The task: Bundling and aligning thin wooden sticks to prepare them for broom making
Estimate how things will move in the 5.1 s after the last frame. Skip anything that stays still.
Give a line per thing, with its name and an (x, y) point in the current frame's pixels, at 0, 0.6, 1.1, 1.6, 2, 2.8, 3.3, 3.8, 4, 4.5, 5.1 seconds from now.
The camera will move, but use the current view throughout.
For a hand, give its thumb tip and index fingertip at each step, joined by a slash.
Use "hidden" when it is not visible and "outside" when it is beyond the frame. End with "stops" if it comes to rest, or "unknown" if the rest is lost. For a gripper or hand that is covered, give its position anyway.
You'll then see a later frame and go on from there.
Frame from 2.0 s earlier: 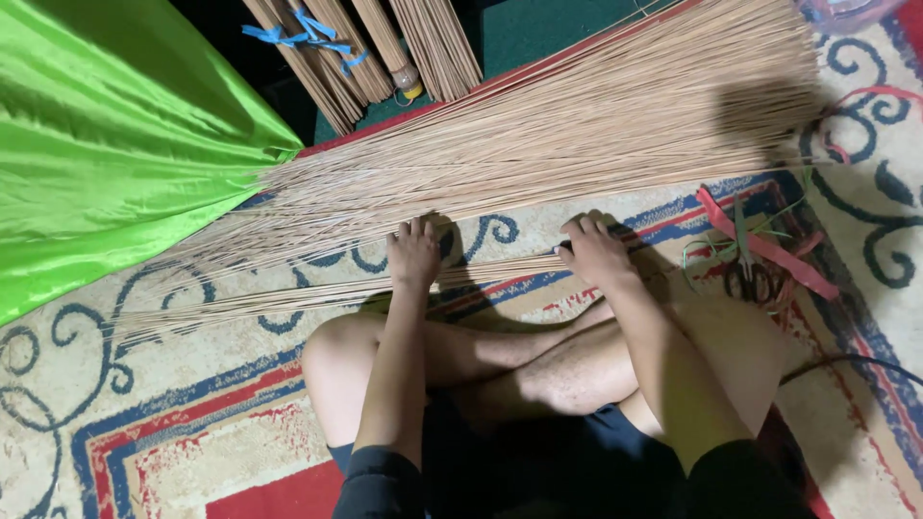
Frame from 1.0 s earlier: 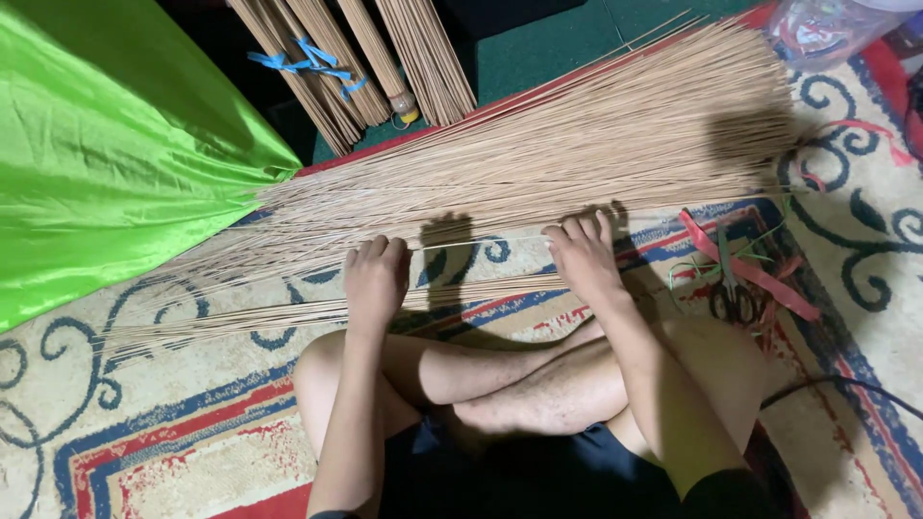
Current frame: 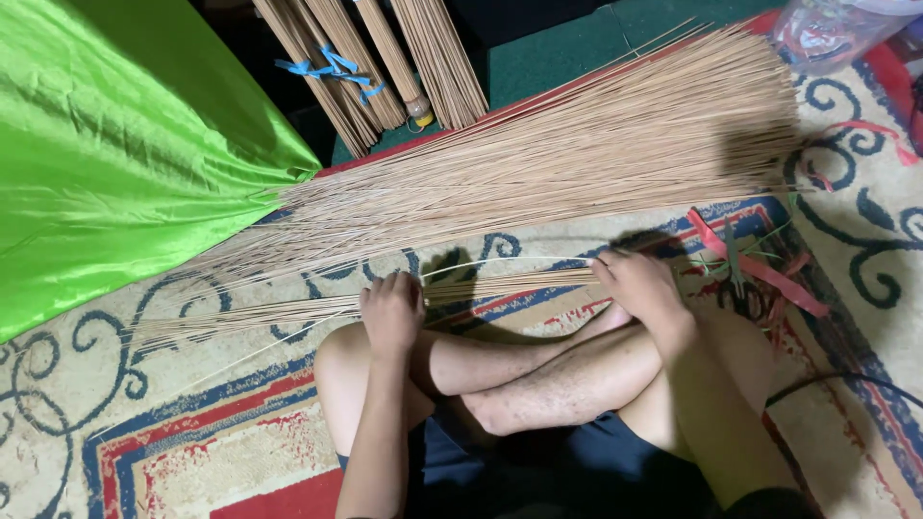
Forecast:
single thin wooden stick: (440, 270) (462, 280) (454, 263) (461, 274) (463, 276) (462, 266) (467, 278) (465, 276) (465, 277) (457, 267) (454, 273)
left hand: (419, 289)/(409, 288) (457, 283)/(448, 287) (431, 277)/(425, 283) (449, 284)/(442, 283) (449, 288)/(443, 287) (443, 281)/(434, 282) (456, 283)/(446, 288) (454, 282)/(440, 288) (456, 283)/(442, 290) (437, 274)/(429, 282) (444, 282)/(434, 279)
right hand: (591, 264)/(597, 271) (550, 270)/(554, 270) (577, 255)/(578, 253) (555, 278)/(552, 277) (558, 283)/(552, 276) (558, 265)/(561, 265) (545, 273)/(549, 272) (546, 270)/(544, 266) (551, 266)/(548, 260) stops

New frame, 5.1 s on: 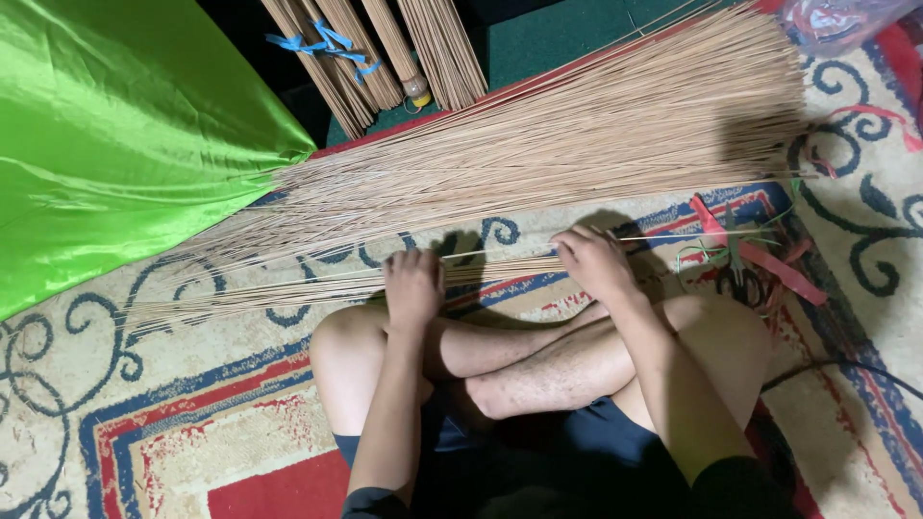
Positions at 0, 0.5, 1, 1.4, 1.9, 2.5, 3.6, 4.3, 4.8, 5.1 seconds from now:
single thin wooden stick: (453, 257) (451, 257) (434, 253) (405, 261) hidden hidden hidden hidden hidden hidden
right hand: (556, 250)/(553, 246) (549, 254)/(545, 251) (569, 250)/(562, 246) (571, 260)/(565, 255) (571, 262)/(569, 251) (572, 268)/(569, 252) (557, 252)/(563, 242) (635, 198)/(585, 216) (641, 196)/(585, 217) (640, 189)/(615, 185)

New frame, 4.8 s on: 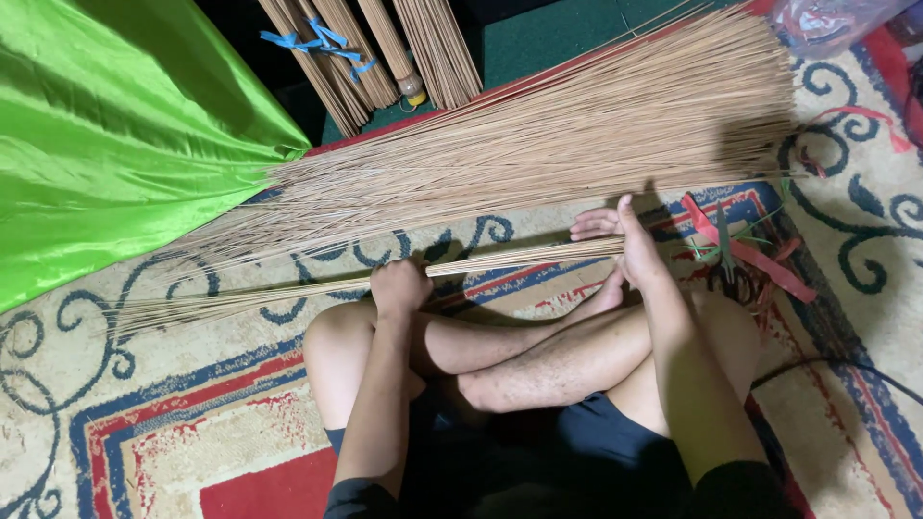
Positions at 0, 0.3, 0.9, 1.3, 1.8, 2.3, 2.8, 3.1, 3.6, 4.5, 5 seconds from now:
left hand: (429, 270)/(415, 275) (430, 264)/(420, 272) (430, 264)/(420, 262) (430, 274)/(423, 265) (440, 272)/(424, 264) (421, 255)/(414, 260) (408, 263)/(405, 262) (404, 257)/(398, 266) (403, 257)/(392, 268) (415, 266)/(406, 269) (424, 261)/(416, 268)
right hand: (633, 197)/(579, 217) (633, 190)/(608, 186) (646, 194)/(635, 180) (655, 193)/(632, 192) (664, 187)/(598, 196) (669, 184)/(635, 175) (668, 185)/(650, 194) (674, 185)/(653, 196) (629, 195)/(607, 220) (630, 186)/(598, 184) (645, 193)/(595, 194)

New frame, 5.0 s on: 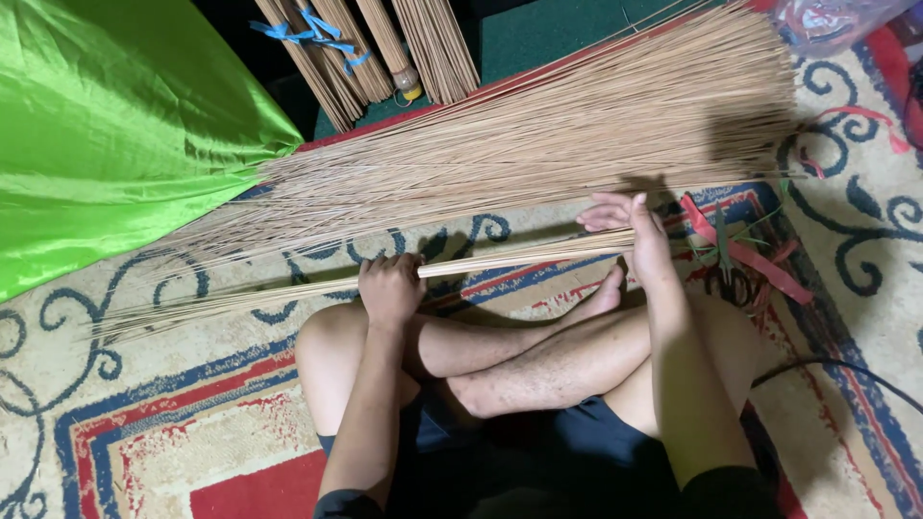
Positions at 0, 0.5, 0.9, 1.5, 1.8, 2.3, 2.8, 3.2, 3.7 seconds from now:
small bundle of thin wooden sticks: (362, 280) (354, 281) (340, 271) (358, 271) (352, 271) (356, 272) (362, 272) (365, 273) (369, 271)
left hand: (421, 260)/(413, 268) (410, 265)/(408, 267) (404, 261)/(396, 264) (442, 269)/(415, 269) (432, 268)/(407, 268) (431, 270)/(410, 268) (440, 265)/(422, 264) (439, 267)/(421, 261) (447, 263)/(428, 264)
right hand: (648, 194)/(596, 194) (574, 243)/(576, 264) (535, 263)/(556, 294) (559, 235)/(579, 254) (538, 257)/(557, 254) (538, 256)/(558, 246) (543, 250)/(562, 239) (554, 244)/(561, 233) (549, 234)/(563, 227)

